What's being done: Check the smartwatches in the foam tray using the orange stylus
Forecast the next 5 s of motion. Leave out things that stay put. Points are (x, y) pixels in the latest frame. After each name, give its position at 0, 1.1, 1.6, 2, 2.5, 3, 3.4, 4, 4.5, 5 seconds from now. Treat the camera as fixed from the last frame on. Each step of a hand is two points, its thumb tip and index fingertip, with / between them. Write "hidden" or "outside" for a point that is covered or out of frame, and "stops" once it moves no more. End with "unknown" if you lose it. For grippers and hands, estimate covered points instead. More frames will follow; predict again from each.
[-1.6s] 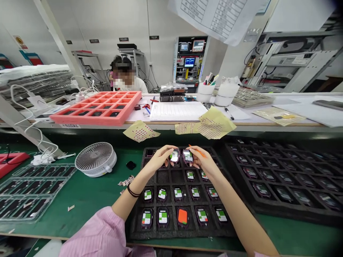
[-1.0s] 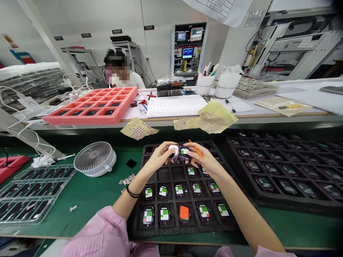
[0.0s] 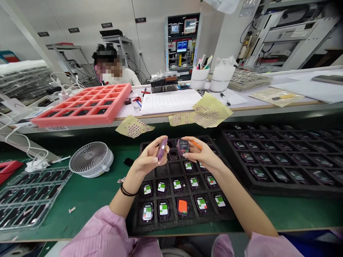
purple smartwatch: (162, 149) (168, 147) (168, 149) (168, 148) (169, 152) (169, 150) (170, 155) (168, 151) (170, 151) (167, 152)
left hand: (161, 159)/(170, 138) (171, 145)/(173, 140) (169, 143)/(173, 143) (169, 143)/(172, 143) (171, 145)/(174, 146) (172, 148)/(173, 143) (175, 149)/(174, 149) (176, 150)/(173, 148) (172, 146)/(175, 145) (173, 145)/(172, 147)
right hand: (183, 156)/(182, 141) (184, 145)/(182, 140) (185, 146)/(182, 141) (184, 146)/(181, 141) (185, 143)/(182, 143) (184, 147)/(182, 141) (183, 147)/(183, 145) (183, 147)/(184, 144) (183, 149)/(184, 144) (182, 155)/(181, 143)

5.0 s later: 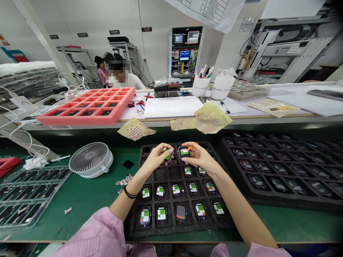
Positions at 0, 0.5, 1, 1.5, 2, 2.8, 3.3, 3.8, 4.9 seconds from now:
orange stylus: (190, 148) (190, 151) (189, 155) (189, 157) (229, 163) (225, 170) (223, 175) hidden (207, 162)
purple smartwatch: (168, 155) (172, 158) (176, 163) (178, 165) (176, 162) (176, 162) (177, 162) (172, 159) (147, 175)
purple smartwatch: (184, 152) (178, 156) (181, 161) (183, 163) (181, 160) (181, 160) (182, 161) (178, 159) hidden
left hand: (175, 148)/(173, 150) (181, 164)/(180, 150) (183, 168)/(183, 153) (186, 171)/(185, 156) (182, 167)/(181, 152) (182, 166)/(181, 153) (182, 166)/(182, 152) (176, 167)/(175, 153) (178, 176)/(181, 169)
right hand: (183, 159)/(182, 147) (184, 148)/(179, 148) (182, 163)/(176, 152) (180, 170)/(177, 154) (227, 158)/(203, 154) unknown

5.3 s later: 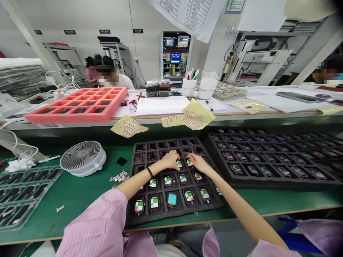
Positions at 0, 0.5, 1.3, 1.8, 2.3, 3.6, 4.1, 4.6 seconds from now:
orange stylus: (193, 158) (191, 145) (186, 144) stops
purple smartwatch: (178, 163) (167, 146) (163, 146) (164, 147) (164, 147) (164, 147) (164, 151) (164, 148)
purple smartwatch: (190, 162) (179, 143) (173, 142) stops
left hand: (178, 171)/(179, 162) (170, 149)/(170, 141) (166, 145)/(168, 141) (167, 146)/(170, 143) (168, 147)/(169, 144) (168, 150)/(169, 142) (168, 147)/(170, 147) (167, 148)/(169, 144)
right hand: (188, 157)/(186, 159) (181, 147)/(178, 141) (176, 145)/(173, 143) stops

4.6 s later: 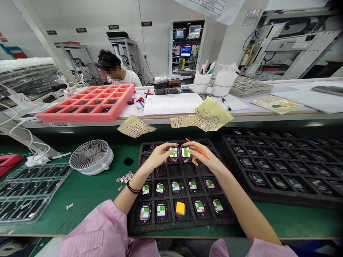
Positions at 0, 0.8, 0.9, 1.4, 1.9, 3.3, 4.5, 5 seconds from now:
orange stylus: (198, 149) (199, 148) (199, 149) (197, 149) (198, 149) (197, 151) (196, 156) (222, 158)
purple smartwatch: (174, 152) (173, 155) (172, 155) (173, 150) (172, 148) (178, 154) (181, 161) (180, 158)
purple smartwatch: (185, 152) (190, 153) (190, 154) (186, 151) (187, 150) (186, 153) (187, 159) (186, 156)
left hand: (176, 151)/(178, 146) (178, 150)/(178, 149) (178, 149)/(178, 150) (175, 154)/(177, 142) (175, 153)/(175, 140) (182, 162)/(183, 147) (186, 166)/(190, 153) (183, 163)/(184, 149)
right hand: (187, 150)/(183, 147) (185, 148)/(186, 149) (185, 150)/(186, 149) (184, 158)/(184, 148) (185, 155)/(184, 147) (186, 148)/(180, 145) (183, 168)/(179, 154) (229, 149)/(204, 156)

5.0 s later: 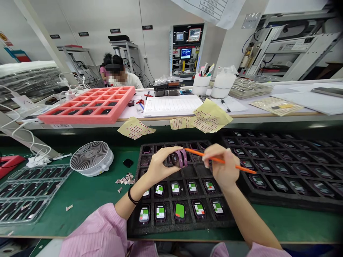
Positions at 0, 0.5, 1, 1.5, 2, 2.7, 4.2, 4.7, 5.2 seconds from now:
orange stylus: (220, 160) (225, 172) (226, 174) (224, 174) (223, 168) (198, 155) (222, 162) stops
purple smartwatch: (179, 159) (179, 159) (180, 159) (181, 161) (181, 160) (178, 158) hidden hidden (174, 171)
purple smartwatch: (184, 158) (184, 157) (185, 158) (186, 159) (186, 159) (185, 155) (189, 171) stops
left hand: (182, 165)/(183, 150) (181, 164)/(182, 149) (183, 166)/(183, 150) (184, 167)/(184, 151) (183, 166)/(184, 150) (186, 167)/(183, 149) (174, 171)/(178, 169) (176, 176)/(177, 172) (143, 191)/(147, 186)
right hand: (227, 150)/(202, 157) (228, 160)/(206, 169) (222, 160)/(203, 170) (222, 161)/(202, 171) (226, 157)/(203, 167) (182, 158)/(197, 158) (214, 162)/(214, 164) (215, 161)/(212, 163) (214, 159)/(213, 161)

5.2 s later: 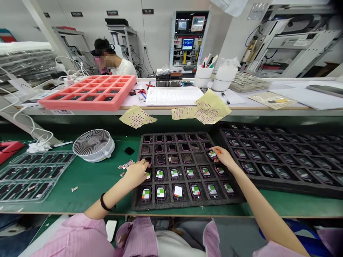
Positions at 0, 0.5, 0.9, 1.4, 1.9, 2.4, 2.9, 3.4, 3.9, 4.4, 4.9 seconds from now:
orange stylus: (218, 151) (201, 142) (193, 133) stops
purple smartwatch: (147, 175) (148, 174) (170, 134) (173, 137) (173, 136) (173, 136) (172, 136) (171, 134) (170, 134) (171, 136) (171, 137)
purple smartwatch: (212, 153) (195, 144) (184, 135) (185, 139) (185, 139) (183, 140) (184, 139) (184, 138) (183, 137) (185, 139) (186, 140)
left hand: (144, 175)/(147, 171) (148, 178)/(147, 169) (176, 142)/(170, 130) (173, 135)/(175, 135) (176, 138)/(176, 134) (175, 136)/(176, 134) (173, 133)/(175, 133) (174, 138)/(172, 131) (172, 134)/(172, 131) (172, 133)/(173, 132) (173, 135)/(174, 135)
right hand: (211, 148)/(209, 150) (194, 147)/(192, 140) (182, 140)/(182, 132) (187, 134)/(183, 135) (187, 134)/(183, 135) (185, 138)/(181, 134) (186, 135)/(183, 135) (186, 136)/(183, 134) (184, 141)/(182, 133) (185, 138)/(183, 134) (185, 137)/(184, 135)

